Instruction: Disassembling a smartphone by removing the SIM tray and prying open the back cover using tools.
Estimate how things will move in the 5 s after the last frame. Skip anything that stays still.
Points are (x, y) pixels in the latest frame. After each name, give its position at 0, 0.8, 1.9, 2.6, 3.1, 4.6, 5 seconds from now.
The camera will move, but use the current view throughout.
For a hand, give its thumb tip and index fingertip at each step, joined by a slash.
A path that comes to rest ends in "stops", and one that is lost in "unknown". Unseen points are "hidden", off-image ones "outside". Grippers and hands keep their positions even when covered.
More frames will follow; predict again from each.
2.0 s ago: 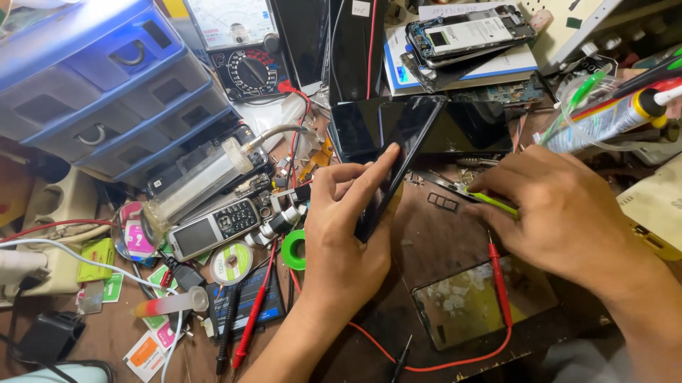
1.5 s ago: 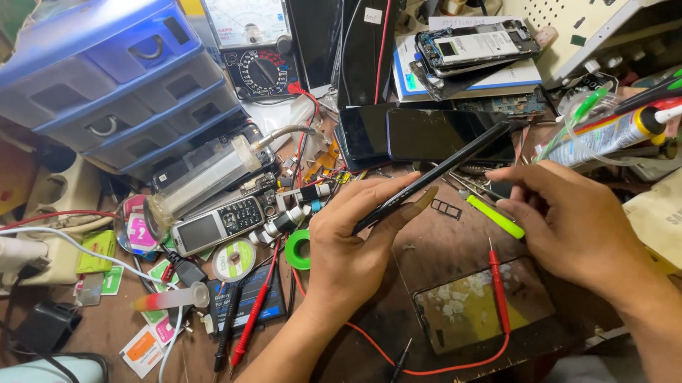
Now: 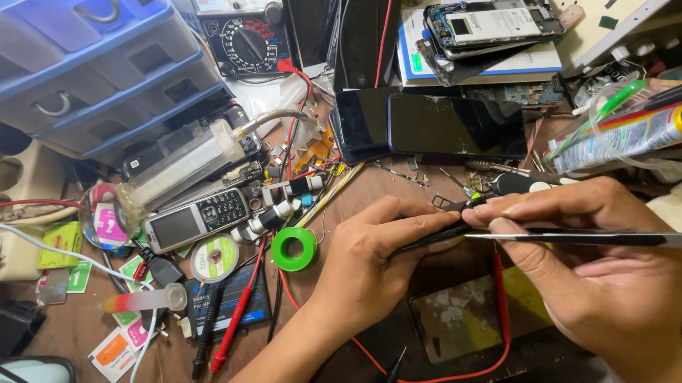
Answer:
black smartphone: (464, 227) (456, 229) (456, 229) (448, 232) stops
metal tweezers: (581, 237) (570, 286) (570, 281) (561, 286) (559, 285) stops
left hand: (414, 241)/(453, 216) (427, 234)/(455, 215) (425, 234)/(455, 218) (427, 238)/(452, 218) (424, 239)/(452, 219) stops
right hand: (497, 224)/(516, 216) (488, 252)/(477, 257) (490, 270)/(498, 189) (478, 253)/(462, 255) (481, 256)/(463, 246) (481, 266)/(454, 257) (490, 271)/(510, 165)

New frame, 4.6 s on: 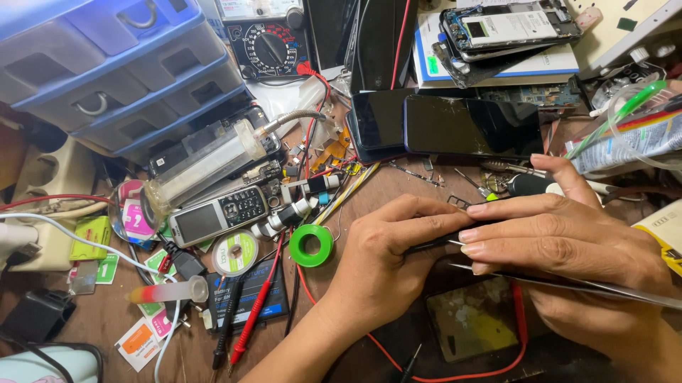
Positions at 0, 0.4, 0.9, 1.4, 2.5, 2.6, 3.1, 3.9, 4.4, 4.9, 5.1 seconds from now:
black smartphone: (462, 231) (462, 232) (464, 230) (463, 233) (463, 232) (462, 233) (457, 235) (454, 235) (463, 229) (465, 214) (462, 214)
metal tweezers: (575, 282) (575, 283) (576, 275) (575, 274) (574, 284) (574, 275) (573, 287) (581, 278) (604, 266) (602, 244) (592, 249)
left hand: (437, 242)/(471, 220) (439, 240)/(469, 220) (451, 240)/(469, 216) (441, 240)/(471, 219) (439, 240)/(468, 223) (449, 245)/(470, 223) (446, 244)/(468, 222) (441, 241)/(464, 220) (443, 236)/(462, 216) (453, 225)/(462, 210) (452, 225)/(462, 209)
right hand: (499, 264)/(471, 255) (506, 270)/(528, 166) (504, 259)/(522, 164) (499, 250)/(477, 256) (494, 260)/(475, 254) (506, 249)/(479, 258) (485, 264)/(506, 167) (497, 250)/(467, 255) (510, 245)/(486, 256) (496, 228)/(491, 231) (487, 231)/(484, 230)

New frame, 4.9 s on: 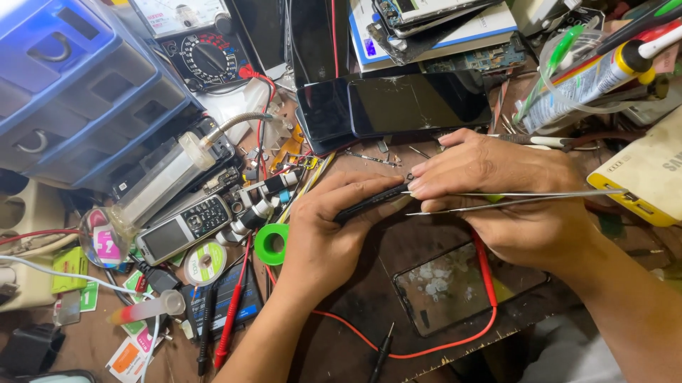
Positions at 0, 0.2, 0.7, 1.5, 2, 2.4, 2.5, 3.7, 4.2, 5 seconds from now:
metal tweezers: (519, 199) (512, 205) (506, 216) (511, 210) (501, 210) (500, 209) (501, 210) (509, 211) stops
right hand: (423, 199)/(420, 202) (417, 203)/(414, 203) (411, 206)/(407, 206) (417, 204)/(413, 212) (412, 206)/(406, 214) (415, 202)/(404, 215) (417, 201)/(405, 217) (416, 207)/(408, 216) stops

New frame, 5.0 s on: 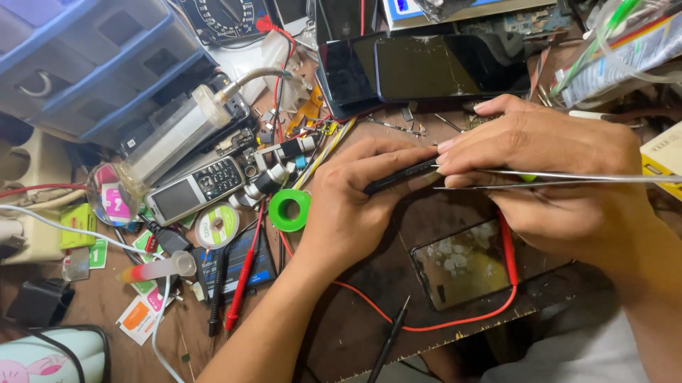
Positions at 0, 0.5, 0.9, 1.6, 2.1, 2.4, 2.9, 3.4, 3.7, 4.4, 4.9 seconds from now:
black smartphone: (428, 167) (432, 162) (443, 153) (401, 116) (399, 117) (402, 116) (432, 128) (436, 137) (464, 168) (434, 149) (379, 156)
metal tweezers: (565, 180) (576, 174) (588, 153) (563, 172) (542, 152) (545, 147) (530, 173) (512, 186) (543, 216) stops
left hand: (430, 176)/(436, 154) (426, 175)/(433, 152) (423, 172)/(430, 151) (390, 142)/(394, 116) (388, 143)/(392, 118) (391, 143)/(395, 117) (385, 160)/(411, 128) (396, 161)/(416, 137) (436, 192)/(442, 160) (381, 153)/(397, 103) (342, 136)/(357, 108)
right hand: (447, 173)/(447, 184) (465, 172)/(453, 178) (497, 140)/(483, 143) (566, 196)/(534, 174) (549, 192)/(524, 170) (530, 198)/(538, 173) (542, 204)/(557, 175) (522, 213)/(559, 183) (509, 192)/(518, 97) (522, 210)/(474, 161) (508, 189)/(492, 168)

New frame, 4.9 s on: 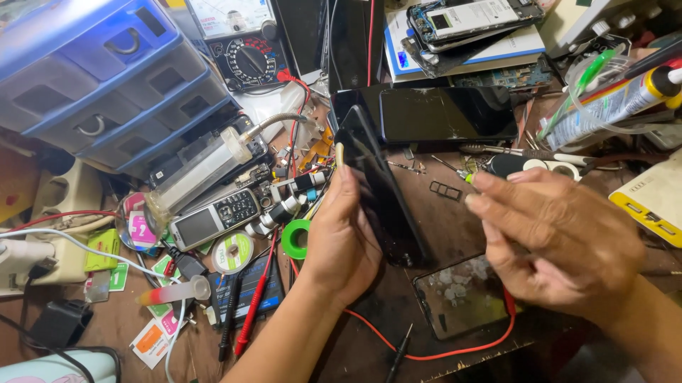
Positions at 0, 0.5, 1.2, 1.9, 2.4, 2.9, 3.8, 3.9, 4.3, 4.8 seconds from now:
black smartphone: (382, 189) (381, 195) (380, 207) (390, 204) (425, 190) (440, 196) (396, 181) (385, 177) (365, 165) (365, 166)
small black SIM tray: (445, 190) (445, 190) (443, 198) (470, 175) (484, 194) (438, 222) (424, 221) (415, 223) (459, 183) (468, 164)
left hand: (348, 172)/(361, 148) (364, 173)/(379, 162) (361, 171)/(397, 161) (371, 174)/(385, 173) (420, 207)/(410, 160) (414, 214)/(436, 172) (363, 180)/(366, 138) (364, 170)/(367, 152) (353, 166)/(329, 145) (358, 167)/(325, 141)
right hand: (493, 222)/(478, 203) (445, 202)/(458, 179) (441, 199)/(461, 191) (473, 178)/(482, 165) (490, 198)/(500, 186) (454, 211)/(451, 216) (441, 213)/(428, 215) (433, 214)/(417, 217) (464, 176)/(464, 179) (470, 173)/(492, 141)

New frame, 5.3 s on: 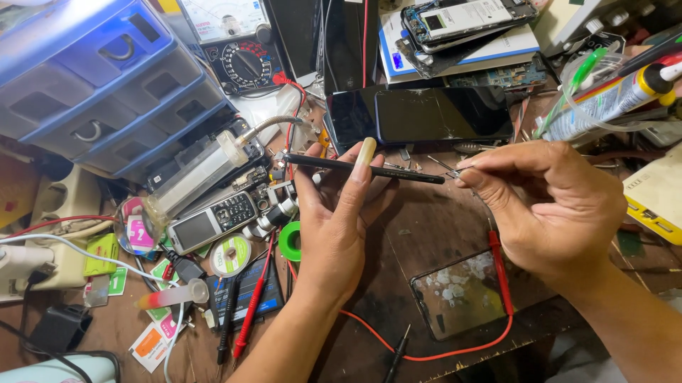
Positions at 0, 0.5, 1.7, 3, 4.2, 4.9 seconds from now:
black smartphone: (364, 169) (370, 172) (370, 174) (369, 156) (377, 166) (359, 152)
small black SIM tray: (456, 173) (451, 179) (441, 187) (447, 151) (427, 137) hidden
left hand: (359, 168)/(323, 145) (366, 172)/(327, 147) (374, 174)/(331, 147) (382, 188)/(324, 144) (374, 187)/(355, 167) (375, 184)/(316, 147)
right hand: (463, 173)/(483, 162) (455, 180)/(471, 174) (454, 184)/(450, 190) (437, 192)/(458, 140) (408, 204)/(436, 124) (419, 205)/(435, 158)

